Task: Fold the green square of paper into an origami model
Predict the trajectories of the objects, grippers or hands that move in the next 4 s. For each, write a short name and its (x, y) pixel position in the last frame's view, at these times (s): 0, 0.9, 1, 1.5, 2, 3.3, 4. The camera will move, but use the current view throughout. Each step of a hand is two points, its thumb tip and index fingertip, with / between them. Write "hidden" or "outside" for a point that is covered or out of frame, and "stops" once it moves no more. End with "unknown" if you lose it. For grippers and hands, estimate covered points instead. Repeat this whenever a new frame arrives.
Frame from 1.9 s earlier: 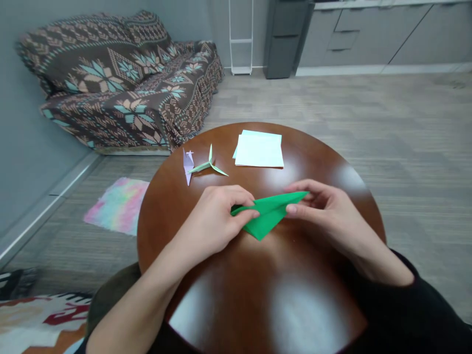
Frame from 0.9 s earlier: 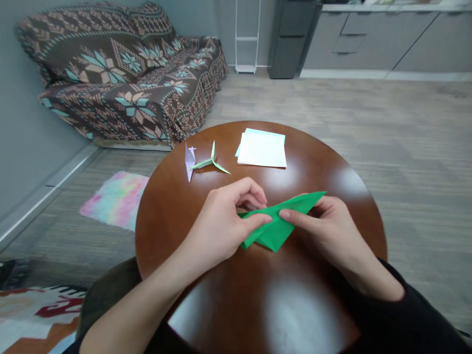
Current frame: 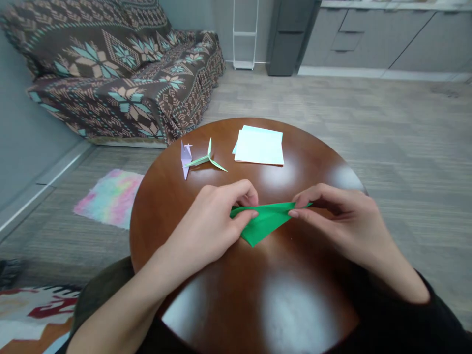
green origami paper: (263, 220) (274, 220) (274, 224) (270, 231) (272, 260) (269, 271) (273, 270)
left hand: (253, 214)/(256, 213) (267, 215)/(266, 208) (272, 218)/(272, 221) (274, 223)/(274, 228) (287, 226)/(272, 219) (279, 216)/(270, 216) (279, 210)/(270, 212)
right hand: (291, 210)/(297, 214) (277, 209)/(278, 209) (276, 213)/(278, 213) (276, 218)/(275, 211) (265, 227)/(274, 233) (257, 236)/(265, 239) (257, 236)/(269, 243)

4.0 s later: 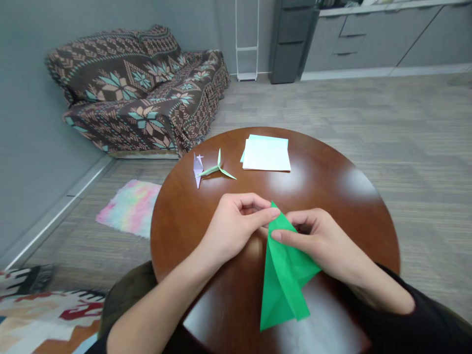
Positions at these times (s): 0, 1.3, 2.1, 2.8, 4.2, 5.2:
green origami paper: (284, 271) (283, 262) (278, 263) (285, 279) (290, 272) (283, 259)
left hand: (287, 215)/(279, 216) (283, 216)/(279, 220) (286, 221)/(280, 221) (265, 192)/(257, 201) (292, 216)/(278, 218) (290, 219)/(276, 223)
right hand: (268, 239)/(280, 246) (272, 235)/(274, 238) (271, 240)/(278, 247) (268, 245)/(284, 250) (271, 232)/(279, 234) (279, 232)/(283, 235)

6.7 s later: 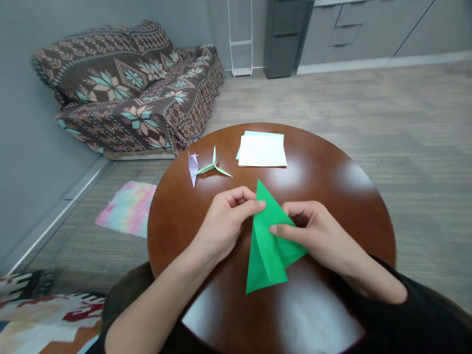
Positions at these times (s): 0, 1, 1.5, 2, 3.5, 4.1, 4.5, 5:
green origami paper: (270, 244) (268, 245) (267, 262) (268, 247) (283, 203) (266, 208) (266, 200) (265, 207)
left hand: (272, 203)/(258, 210) (275, 207)/(262, 211) (260, 194)/(251, 199) (276, 206)/(263, 214) (251, 192)/(253, 186) (263, 209)/(273, 182) (246, 182)/(264, 174) (247, 182)/(270, 184)
right hand: (269, 231)/(276, 236) (270, 234)/(273, 237) (267, 245)/(277, 251) (268, 226)/(274, 230) (303, 182)/(310, 175) (287, 220)/(267, 213) (269, 224)/(256, 206) (279, 207)/(282, 215)

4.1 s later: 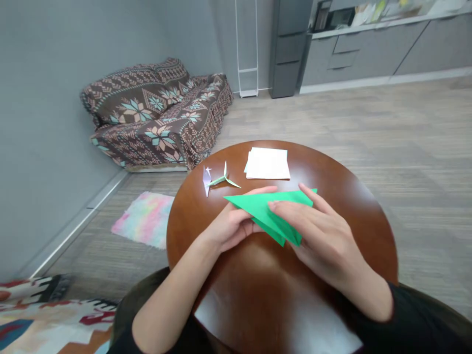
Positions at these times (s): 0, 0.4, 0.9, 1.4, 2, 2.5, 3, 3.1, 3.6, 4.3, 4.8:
green origami paper: (270, 211) (270, 206) (269, 211) (272, 214) (271, 220) (276, 219) (290, 248) (296, 265) (296, 256) (313, 259) (312, 246)
left hand: (267, 212)/(277, 190) (254, 190)/(269, 184) (254, 190)/(274, 192) (265, 197)/(267, 193) (266, 196)/(265, 196) (255, 189)/(259, 190) (275, 215)/(264, 207) (280, 221)/(269, 212) (276, 214)/(269, 216) (274, 227)/(280, 205) (283, 237)/(284, 239)
right hand: (288, 222)/(270, 215) (273, 225)/(262, 210) (282, 211)/(285, 218) (287, 206)/(293, 215) (279, 220)/(284, 234) (283, 222)/(286, 233) (291, 239)/(295, 239) (291, 230)/(286, 242) (292, 232)/(288, 228) (299, 231)/(303, 241) (288, 262)/(298, 244)

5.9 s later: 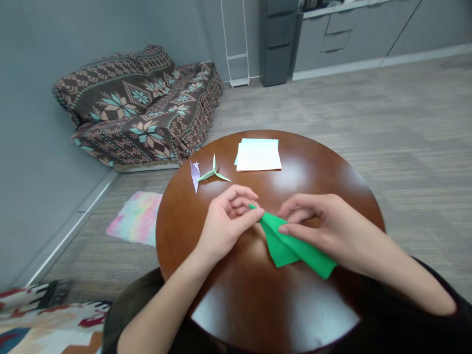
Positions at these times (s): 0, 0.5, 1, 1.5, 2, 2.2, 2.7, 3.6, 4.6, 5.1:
left hand: (268, 213)/(256, 202) (270, 209)/(265, 215) (255, 199)/(256, 202) (266, 208)/(260, 216) (267, 209)/(262, 216) (264, 206)/(259, 211) (269, 211)/(261, 213) (268, 211)/(259, 216) (271, 215)/(264, 220) (273, 220)/(264, 222)
right hand: (280, 229)/(280, 225) (275, 225)/(279, 233) (277, 225)/(279, 232) (278, 226)/(278, 230) (270, 222)/(273, 228) (272, 223)/(274, 234) (275, 223)/(278, 234) (273, 224)/(278, 240) (273, 229)/(280, 241) (272, 228)/(277, 239)

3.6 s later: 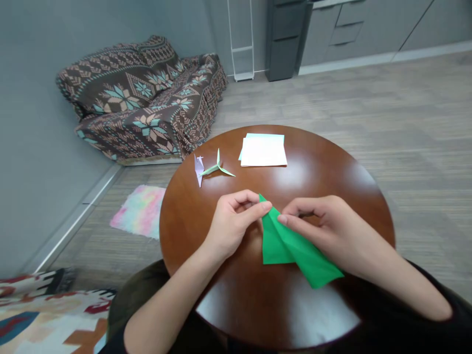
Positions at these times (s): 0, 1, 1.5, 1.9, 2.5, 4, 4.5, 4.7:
green origami paper: (294, 246) (294, 246) (291, 243) (290, 239) (289, 242) (286, 239) (279, 240) (278, 242)
left hand: (275, 205)/(264, 210) (279, 210)/(270, 215) (280, 215)/(270, 217) (280, 217)/(270, 216) (252, 188)/(253, 195) (280, 215)/(268, 214) (282, 218)/(268, 217) (284, 221)/(270, 220)
right hand: (279, 219)/(284, 235) (279, 225)/(286, 237) (279, 224)/(283, 234) (276, 222)/(281, 230) (277, 222)/(279, 233) (276, 227)/(280, 232) (268, 227)/(277, 231) (268, 234)/(276, 232)

